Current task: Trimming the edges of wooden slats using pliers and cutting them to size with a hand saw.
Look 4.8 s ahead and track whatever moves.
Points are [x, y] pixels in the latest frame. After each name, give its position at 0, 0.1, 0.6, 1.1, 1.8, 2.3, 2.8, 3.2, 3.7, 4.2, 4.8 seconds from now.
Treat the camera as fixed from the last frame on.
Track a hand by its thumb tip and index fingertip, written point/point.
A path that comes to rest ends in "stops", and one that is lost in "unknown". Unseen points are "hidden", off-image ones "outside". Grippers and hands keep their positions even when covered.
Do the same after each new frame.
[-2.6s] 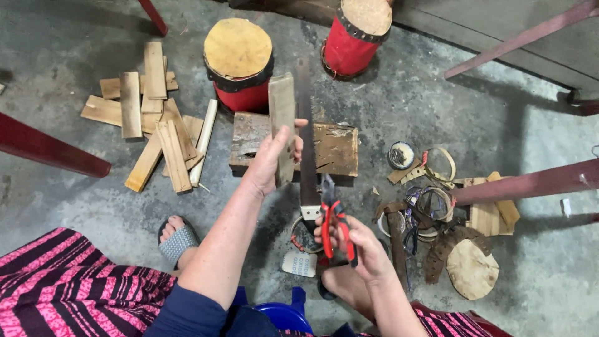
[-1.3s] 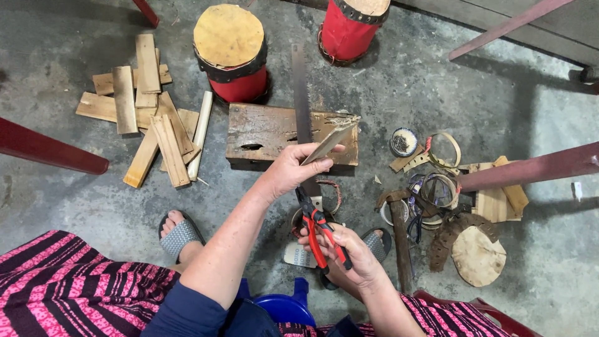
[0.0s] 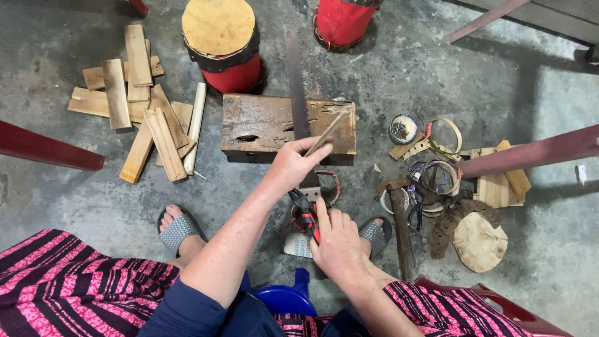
wide grey-brown wooden slat: [324, 137] [321, 134] [314, 130] [277, 105] [325, 138] [331, 146] [334, 149] [336, 144] [322, 124] [320, 127] [315, 131]
left hand: [331, 149]/[336, 142] [328, 145]/[332, 140] [321, 148]/[317, 159] [292, 123]/[300, 116] [333, 157]/[347, 142] [338, 164]/[352, 147] [340, 167]/[355, 150] [343, 162]/[355, 144] [333, 144]/[340, 132] [326, 141]/[337, 135] [322, 142]/[329, 143]
right hand: [311, 240]/[320, 198] [311, 241]/[319, 198] [307, 245]/[292, 222] [311, 240]/[299, 221] [314, 242]/[297, 225] [317, 245]/[297, 221] [319, 244]/[299, 219] [314, 239]/[305, 224] [323, 238]/[322, 201] [319, 241]/[311, 208] [308, 243]/[301, 228]

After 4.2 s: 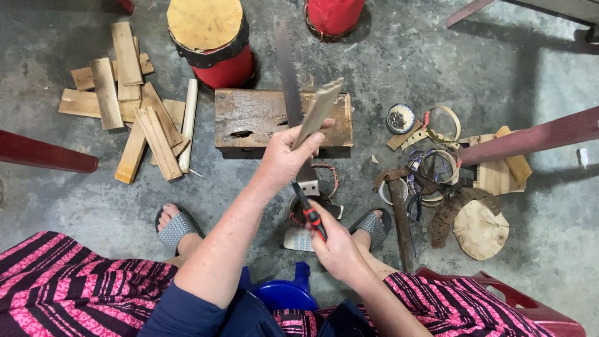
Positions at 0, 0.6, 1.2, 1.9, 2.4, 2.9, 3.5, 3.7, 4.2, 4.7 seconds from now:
wide grey-brown wooden slat: [313, 120] [307, 124] [273, 106] [302, 122] [298, 123] [308, 124] [302, 122] [293, 121] [306, 123] [301, 124]
red and black pliers: [312, 214] [305, 220] [338, 213] [312, 231] [312, 230] [309, 228] [309, 225] [306, 230] [311, 226] [310, 225]
left hand: [320, 135]/[331, 127] [315, 136]/[323, 137] [284, 119]/[297, 112] [293, 125]/[336, 126] [292, 123]/[334, 121] [304, 125]/[340, 129] [303, 121]/[335, 125] [291, 119]/[328, 122] [312, 122]/[339, 125] [309, 118]/[334, 118]
right hand: [317, 235]/[309, 203] [306, 239]/[298, 224] [339, 229]/[331, 197] [318, 254]/[302, 233] [313, 253]/[297, 223] [312, 247]/[303, 220] [318, 242]/[309, 211] [304, 248]/[292, 228] [321, 247]/[306, 217] [316, 247]/[304, 220]

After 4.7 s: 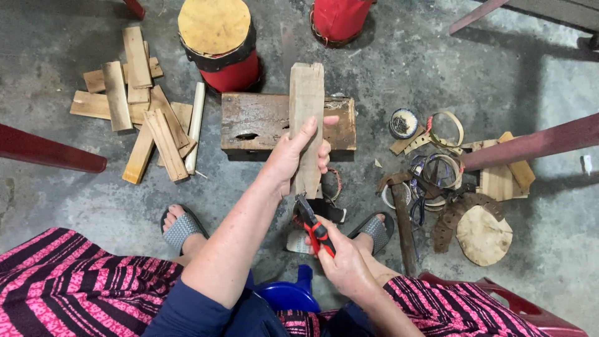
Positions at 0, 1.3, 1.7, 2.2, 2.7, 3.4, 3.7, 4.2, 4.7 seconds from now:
wide grey-brown wooden slat: [306, 126] [281, 116] [230, 128] [137, 142] stops
red and black pliers: [314, 227] [315, 236] [389, 171] [407, 139] [355, 175] stops
narrow brown wooden slat: [404, 143] [404, 143] [404, 143] [404, 143] [404, 143] [405, 143] [404, 143] [406, 152] [365, 134]
left hand: [314, 121]/[338, 121] [297, 110]/[308, 106] [243, 115]/[246, 119] [167, 131]/[163, 135] [220, 122]/[198, 117] [226, 113]/[216, 103] [239, 125]/[217, 112] [237, 134]/[217, 119] [335, 143]/[326, 115]
right hand: [319, 248]/[307, 222] [323, 250]/[309, 224] [383, 178]/[386, 169] [402, 151]/[400, 142] [356, 182]/[357, 175] [396, 149]/[403, 152] [393, 148]/[399, 150] [388, 161]/[393, 158] [352, 157]/[355, 152]

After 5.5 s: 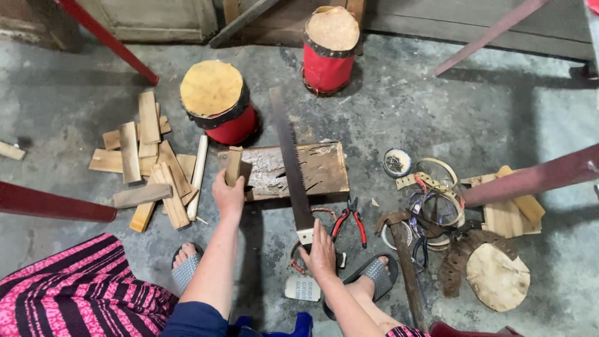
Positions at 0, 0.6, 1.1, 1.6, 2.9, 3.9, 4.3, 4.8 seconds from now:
hand saw with black handle: [294, 176] [288, 175] [307, 143] [293, 140] [293, 150] [285, 133] [286, 134] [287, 138]
narrow brown wooden slat: [233, 166] [242, 165] [281, 154] [279, 151] [278, 147] stops
left hand: [241, 178]/[227, 170] [247, 179]/[238, 162] [277, 165]/[277, 147] [274, 143]/[267, 142] [276, 151]/[274, 149] [277, 145]/[274, 148] stops
right hand: [299, 246]/[318, 218] [311, 246]/[324, 220] [325, 224]/[329, 216] [319, 210]/[324, 208] [312, 219]/[322, 210] [307, 202]/[315, 189] [306, 197]/[315, 188] [307, 209]/[317, 198]

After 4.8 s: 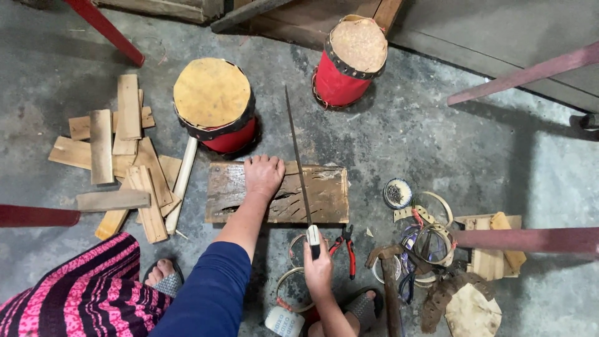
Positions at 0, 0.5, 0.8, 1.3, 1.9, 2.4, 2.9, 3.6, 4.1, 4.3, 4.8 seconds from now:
hand saw with black handle: [300, 173] [299, 175] [299, 167] [299, 173] [303, 186] [302, 182] [301, 182] [299, 170] [302, 185] [299, 167] [299, 163]
right hand: [306, 243]/[317, 229] [306, 244]/[317, 231] [305, 236]/[316, 222] [306, 243]/[317, 231] [309, 258]/[320, 244] [310, 250]/[320, 237] [309, 260]/[320, 244] [309, 244]/[320, 228] [312, 258]/[324, 243] [307, 237]/[317, 224] [306, 231]/[316, 219]

